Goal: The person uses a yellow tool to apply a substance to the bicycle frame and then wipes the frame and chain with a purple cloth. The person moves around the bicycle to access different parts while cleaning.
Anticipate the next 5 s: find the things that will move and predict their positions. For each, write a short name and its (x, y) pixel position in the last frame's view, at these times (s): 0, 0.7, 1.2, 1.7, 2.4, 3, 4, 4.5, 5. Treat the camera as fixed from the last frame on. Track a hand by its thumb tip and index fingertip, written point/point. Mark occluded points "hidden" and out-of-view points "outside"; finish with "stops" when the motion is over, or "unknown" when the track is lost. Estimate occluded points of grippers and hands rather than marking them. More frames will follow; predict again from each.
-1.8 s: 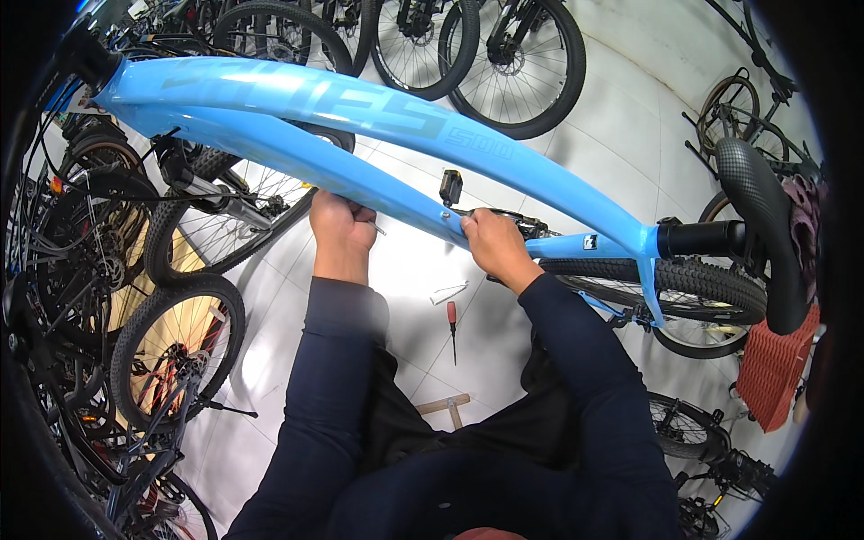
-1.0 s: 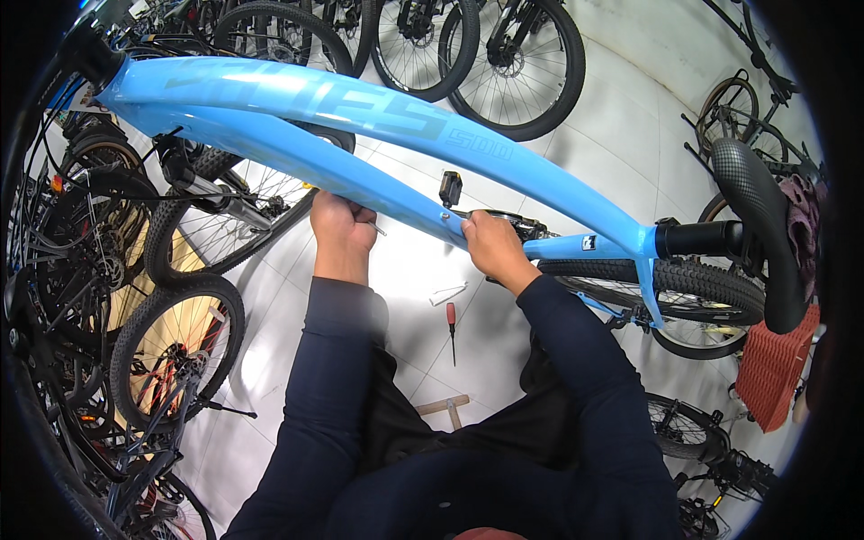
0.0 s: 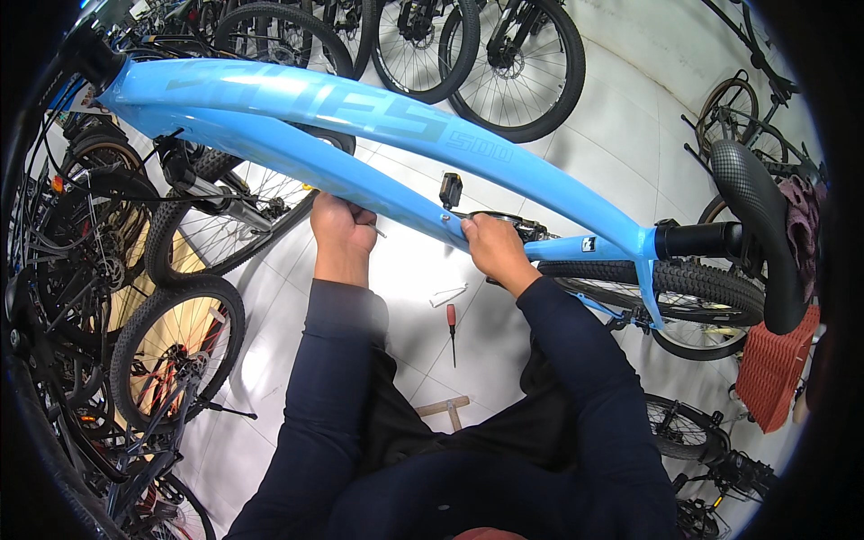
yellow three-way hex wrench: (309, 188) (308, 188) (308, 187) (307, 187) (307, 187) (307, 187) (308, 186) (308, 187) (337, 207)

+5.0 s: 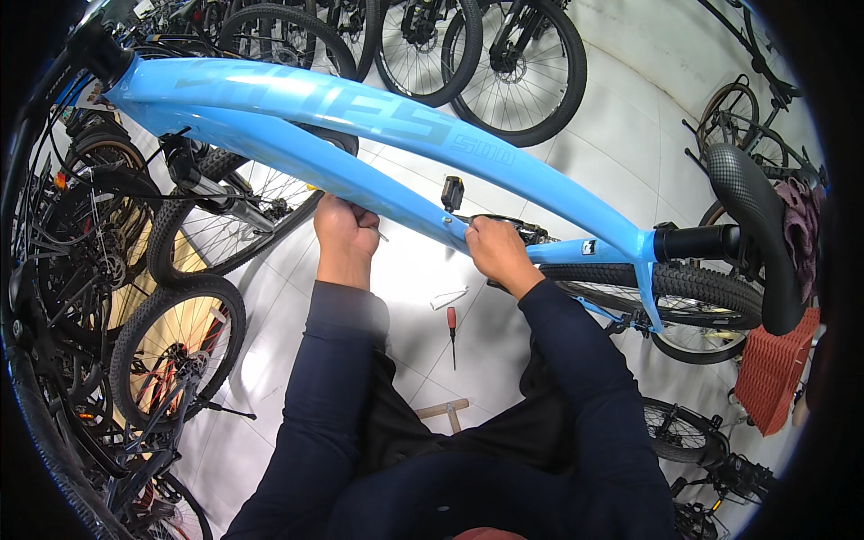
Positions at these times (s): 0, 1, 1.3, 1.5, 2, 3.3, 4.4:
yellow three-way hex wrench: (342, 208) (400, 247) (430, 246) (437, 242) (438, 238) (527, 218) (526, 221)
right hand: (469, 232)/(477, 233) (469, 221)/(477, 225) (451, 229)/(457, 226) (454, 226)/(457, 219) (453, 223)/(455, 217) (519, 220)/(529, 220) (519, 223)/(529, 225)

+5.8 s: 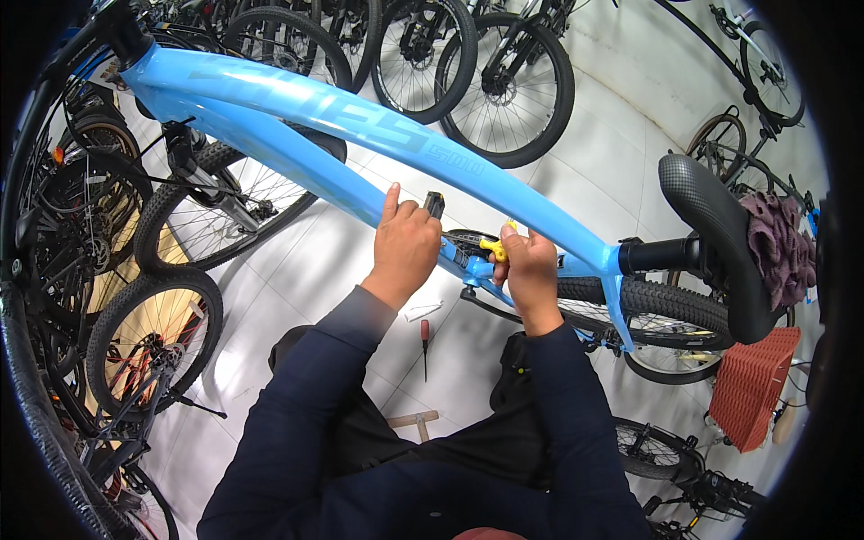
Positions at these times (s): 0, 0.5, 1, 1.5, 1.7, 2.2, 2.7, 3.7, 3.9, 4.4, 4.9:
yellow three-way hex wrench: (497, 248) (497, 234) (497, 250) (497, 246) (494, 235) (497, 249) (495, 247) (499, 230) (494, 241) (495, 232) (496, 239)

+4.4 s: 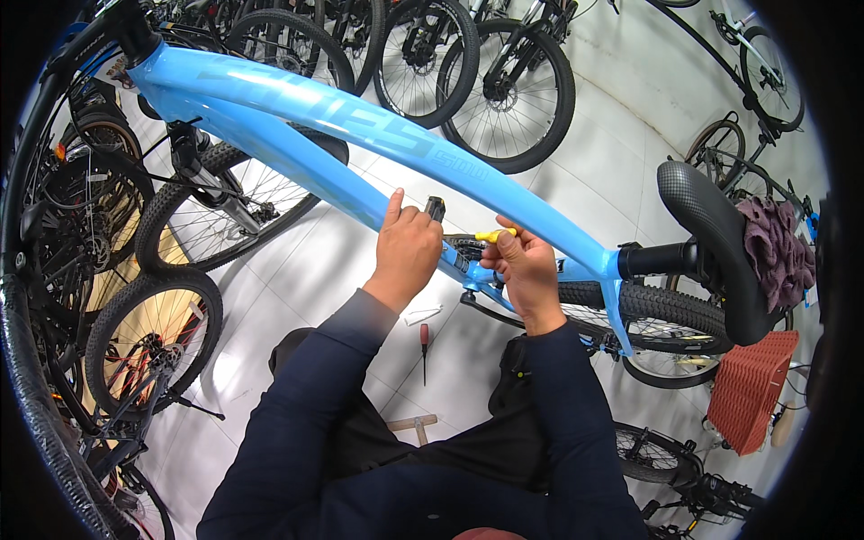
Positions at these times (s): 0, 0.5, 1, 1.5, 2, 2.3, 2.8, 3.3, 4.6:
yellow three-way hex wrench: (495, 236) (497, 243) (497, 248) (499, 250) (497, 241) (490, 243) (509, 238) (504, 250) (504, 257)
left hand: (431, 233)/(430, 237) (431, 233)/(430, 237) (430, 231)/(429, 236) (429, 231)/(429, 235) (428, 230)/(428, 238) (428, 231)/(428, 237) (439, 250)/(437, 252) (454, 301)/(439, 269) (451, 282)/(441, 249)
right hand: (507, 223)/(495, 224) (508, 222)/(490, 221) (510, 222)/(494, 225) (502, 228)/(494, 219) (493, 237)/(486, 235) (493, 238)/(490, 229) (502, 236)/(501, 233) (497, 248)/(497, 247) (492, 254)/(490, 252)

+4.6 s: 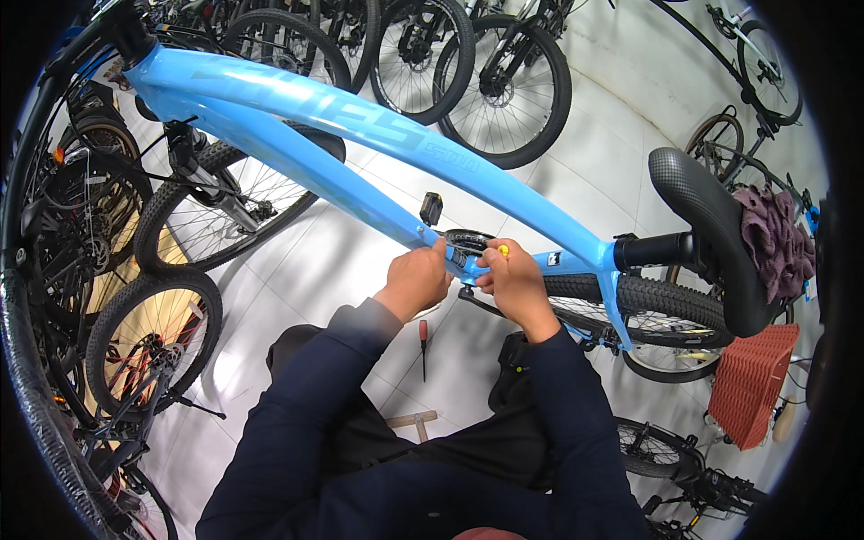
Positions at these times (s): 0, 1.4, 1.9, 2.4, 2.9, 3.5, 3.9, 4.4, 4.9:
yellow three-way hex wrench: (501, 251) hidden (482, 256) hidden hidden hidden hidden hidden hidden
left hand: (449, 277)/(438, 244) (450, 276)/(439, 250) (447, 267)/(444, 257) (441, 249)/(441, 253) (444, 245)/(438, 241) (439, 245)/(431, 243) (444, 244)/(438, 241) (442, 243)/(436, 242) (423, 226)/(415, 224)
right hand: (488, 248)/(486, 247) (496, 250)/(488, 237) (490, 253)/(487, 242) (484, 269)/(481, 260) (487, 279)/(486, 271) (493, 287)/(491, 280) (493, 289)/(490, 284) stops

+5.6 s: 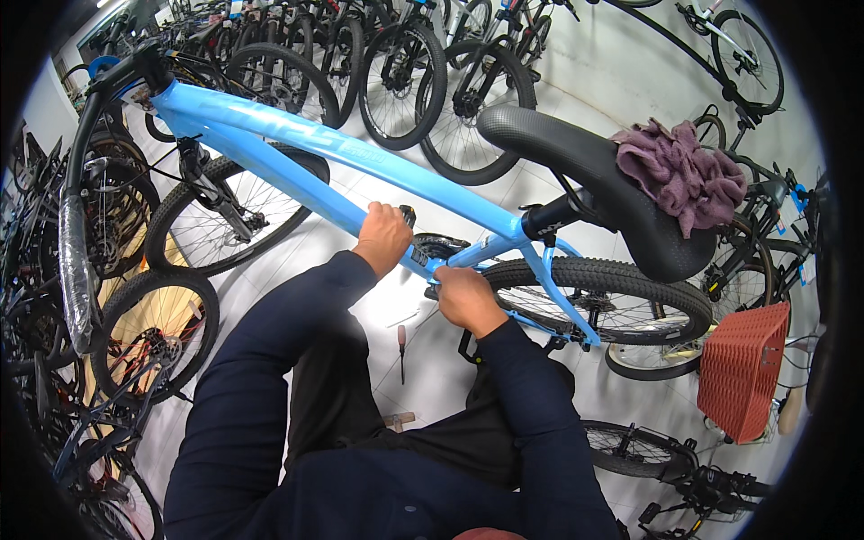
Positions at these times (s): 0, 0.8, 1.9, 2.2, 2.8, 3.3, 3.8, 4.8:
left hand: (396, 234)/(390, 234) (406, 244)/(401, 244) (406, 244)/(402, 245) (405, 241)/(399, 242) (407, 244)/(401, 246) (407, 245)/(400, 246) (407, 244)/(401, 246) (419, 263)/(425, 265)
right hand: (443, 288)/(442, 283) (442, 289)/(442, 285) (443, 291)/(440, 285) (437, 290)/(439, 286) (437, 290)/(440, 288) (437, 290)/(440, 288) (437, 291)/(440, 289) (442, 257)/(448, 240)

